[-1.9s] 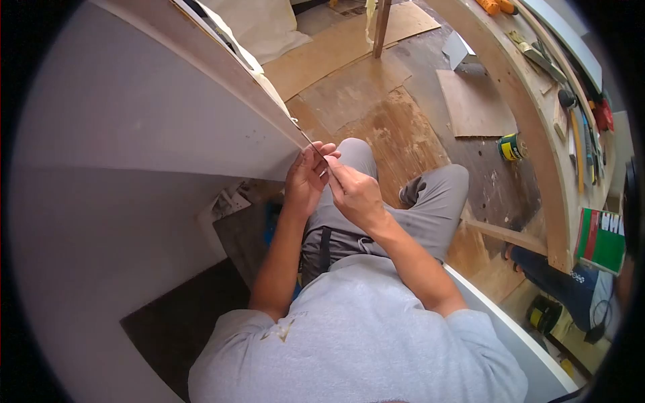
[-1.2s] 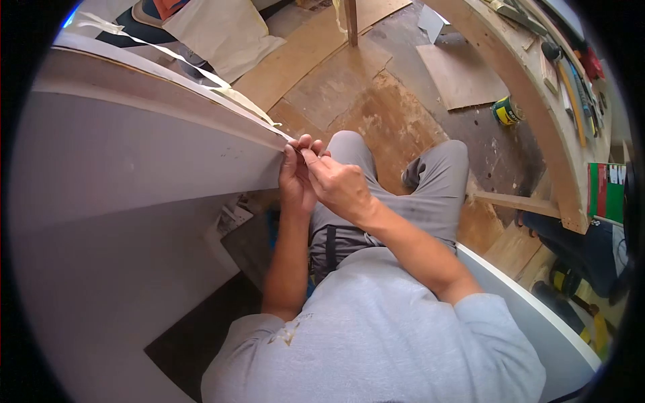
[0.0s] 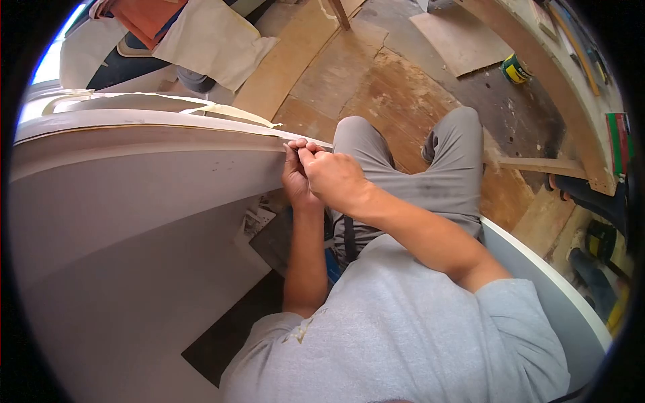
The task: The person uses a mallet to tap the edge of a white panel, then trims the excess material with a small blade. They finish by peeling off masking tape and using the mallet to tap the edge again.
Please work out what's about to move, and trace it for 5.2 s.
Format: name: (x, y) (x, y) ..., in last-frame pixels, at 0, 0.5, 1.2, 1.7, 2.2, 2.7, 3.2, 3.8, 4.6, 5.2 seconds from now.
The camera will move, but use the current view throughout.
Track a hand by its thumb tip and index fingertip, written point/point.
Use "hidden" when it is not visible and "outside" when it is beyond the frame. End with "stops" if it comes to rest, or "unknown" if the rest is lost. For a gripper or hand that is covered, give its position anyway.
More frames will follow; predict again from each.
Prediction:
thin metal hacksaw blade: (295, 150) (292, 149) (298, 154) (294, 151) (296, 153) (295, 151) (291, 151) (301, 153) (307, 153) (313, 152)
left hand: (282, 144)/(294, 142) (277, 143)/(290, 141) (284, 145)/(298, 144) (279, 144)/(292, 144) (282, 144)/(295, 146) (281, 146)/(294, 145) (276, 143)/(292, 142) (285, 144)/(301, 137) (287, 148)/(301, 137) (274, 139)/(277, 131)
right hand: (310, 166)/(307, 152) (307, 163)/(303, 147) (314, 166)/(311, 154) (310, 163)/(306, 148) (310, 171)/(308, 152) (314, 168)/(307, 144) (304, 166)/(303, 152) (308, 164)/(314, 161) (319, 163)/(322, 160) (324, 162)/(324, 153)

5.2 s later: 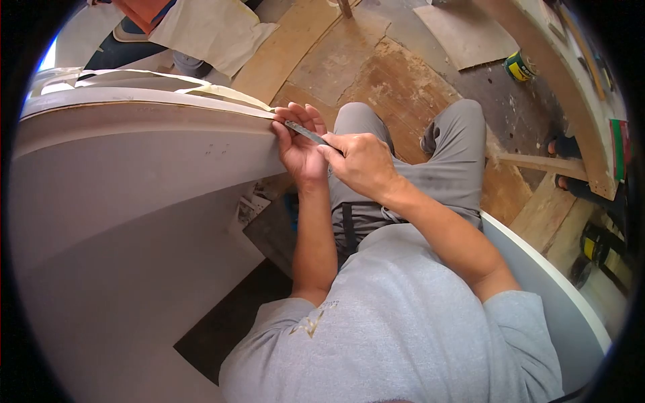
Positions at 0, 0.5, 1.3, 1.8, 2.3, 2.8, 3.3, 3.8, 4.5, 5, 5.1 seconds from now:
thin metal hacksaw blade: (312, 136) (326, 141) (305, 142) (293, 127) (292, 130) stops
left hand: (271, 122)/(274, 114) (285, 125)/(289, 118) (277, 145)/(296, 137) (291, 139)/(275, 123) (293, 139)/(276, 119) (302, 144)/(278, 122) (292, 140)/(280, 119) (290, 138)/(279, 120) (293, 143)/(285, 123) stops
right hand: (323, 147)/(324, 138) (339, 154)/(341, 142) (312, 150)/(310, 139) (308, 144)/(307, 133) (303, 143)/(307, 138) (303, 147)/(309, 141) (304, 145)/(307, 143) (303, 145)/(307, 143) (310, 149)/(311, 146) stops

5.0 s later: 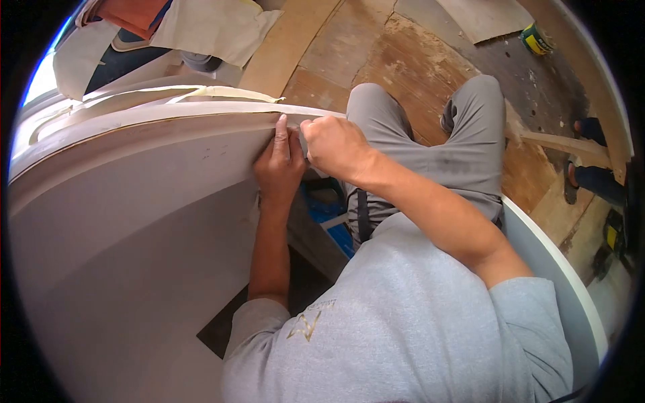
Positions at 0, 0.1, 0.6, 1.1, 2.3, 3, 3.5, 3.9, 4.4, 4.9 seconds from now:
thin metal hacksaw blade: (295, 125) (296, 126) (305, 129) (299, 130) (292, 128) (306, 126) (295, 123) (299, 128) (305, 128) (318, 132)
left hand: (294, 131)/(285, 113) (295, 131)/(286, 113) (302, 140)/(292, 122) (296, 135)/(282, 116) (291, 131)/(279, 112) (304, 137)/(299, 117) (295, 134)/(284, 112) (299, 132)/(293, 113) (304, 137)/(298, 118) (299, 129)/(302, 115)
right hand: (310, 137)/(315, 136) (312, 139)/(315, 136) (328, 146)/(327, 140) (321, 141)/(321, 138) (310, 138)/(312, 137) (322, 140)/(322, 136) (310, 134)/(310, 130) (311, 135)/(314, 135) (323, 144)/(323, 137) (329, 144)/(335, 136)

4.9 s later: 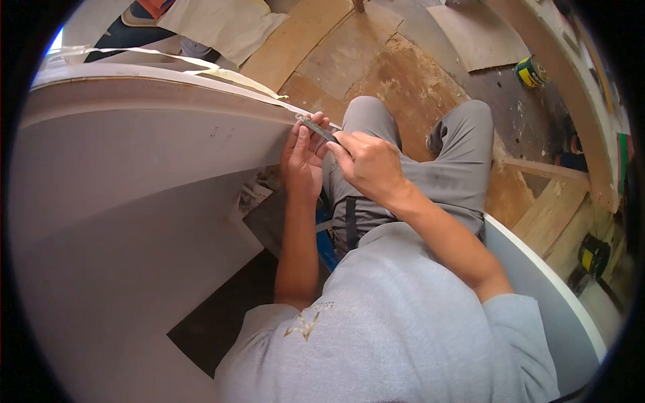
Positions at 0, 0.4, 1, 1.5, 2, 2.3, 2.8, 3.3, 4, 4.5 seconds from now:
thin metal hacksaw blade: (322, 132) (342, 136) (339, 146) (299, 122) (298, 123) (297, 120) (288, 116) (293, 119) (291, 111) (292, 112)
left hand: (303, 127)/(308, 114) (321, 122)/(324, 119) (307, 125)/(322, 127) (287, 131)/(302, 133) (283, 121)/(303, 110) (283, 118)/(304, 108) (275, 112)/(300, 108) (286, 111)/(304, 114) (281, 112)/(301, 110) (284, 116)/(303, 114)
right hand: (333, 145)/(339, 138) (346, 144)/(351, 138) (344, 154)/(344, 142) (309, 130)/(304, 118) (312, 129)/(304, 118) (307, 127)/(301, 115) (297, 122)/(292, 111) (307, 135)/(304, 115) stops

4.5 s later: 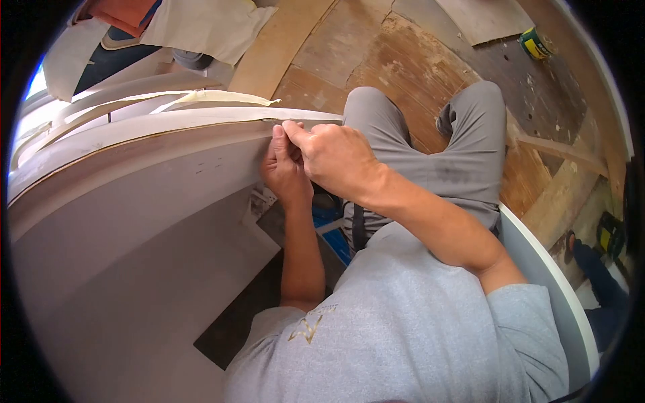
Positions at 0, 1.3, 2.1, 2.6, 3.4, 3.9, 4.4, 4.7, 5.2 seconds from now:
thin metal hacksaw blade: (281, 124) (281, 122) (286, 122) (290, 123) (384, 144) (565, 110) (583, 64) (577, 65) (575, 64)
left hand: (274, 129)/(295, 123) (278, 128)/(297, 119) (272, 122)/(266, 114) (277, 121)/(273, 117) (331, 106)/(336, 79) (527, 13)/(522, 12) unknown
right hand: (304, 147)/(295, 126) (305, 144)/(296, 121) (308, 135)/(297, 121) (309, 137)/(304, 128) (366, 123)/(353, 112) (569, 103)/(559, 77) unknown

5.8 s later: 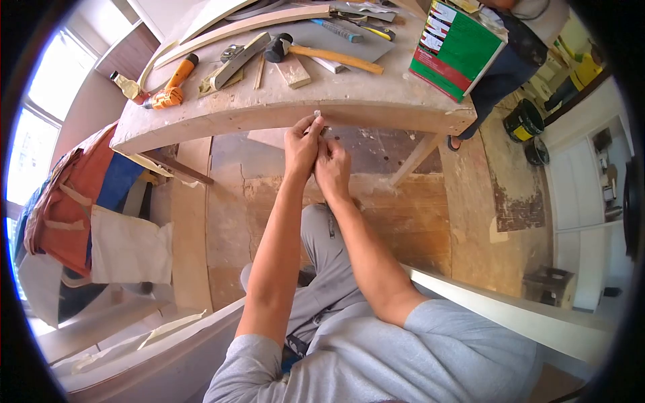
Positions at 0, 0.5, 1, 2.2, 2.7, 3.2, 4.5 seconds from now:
thin metal hacksaw blade: (319, 143) (312, 141) (314, 125) (317, 123) (314, 133) (321, 134) (315, 149)
left hand: (320, 115)/(323, 114) (315, 116)/(318, 114) (313, 107)/(316, 113) (311, 103)/(317, 110) (307, 110)/(313, 111) (293, 126)/(301, 132) (263, 120)/(266, 110)
right hand: (319, 133)/(316, 143) (312, 134)/(307, 137) (315, 122)/(314, 123) (314, 125)/(310, 128) (312, 139)/(310, 141) (316, 135)/(312, 143) (312, 149)/(304, 160)

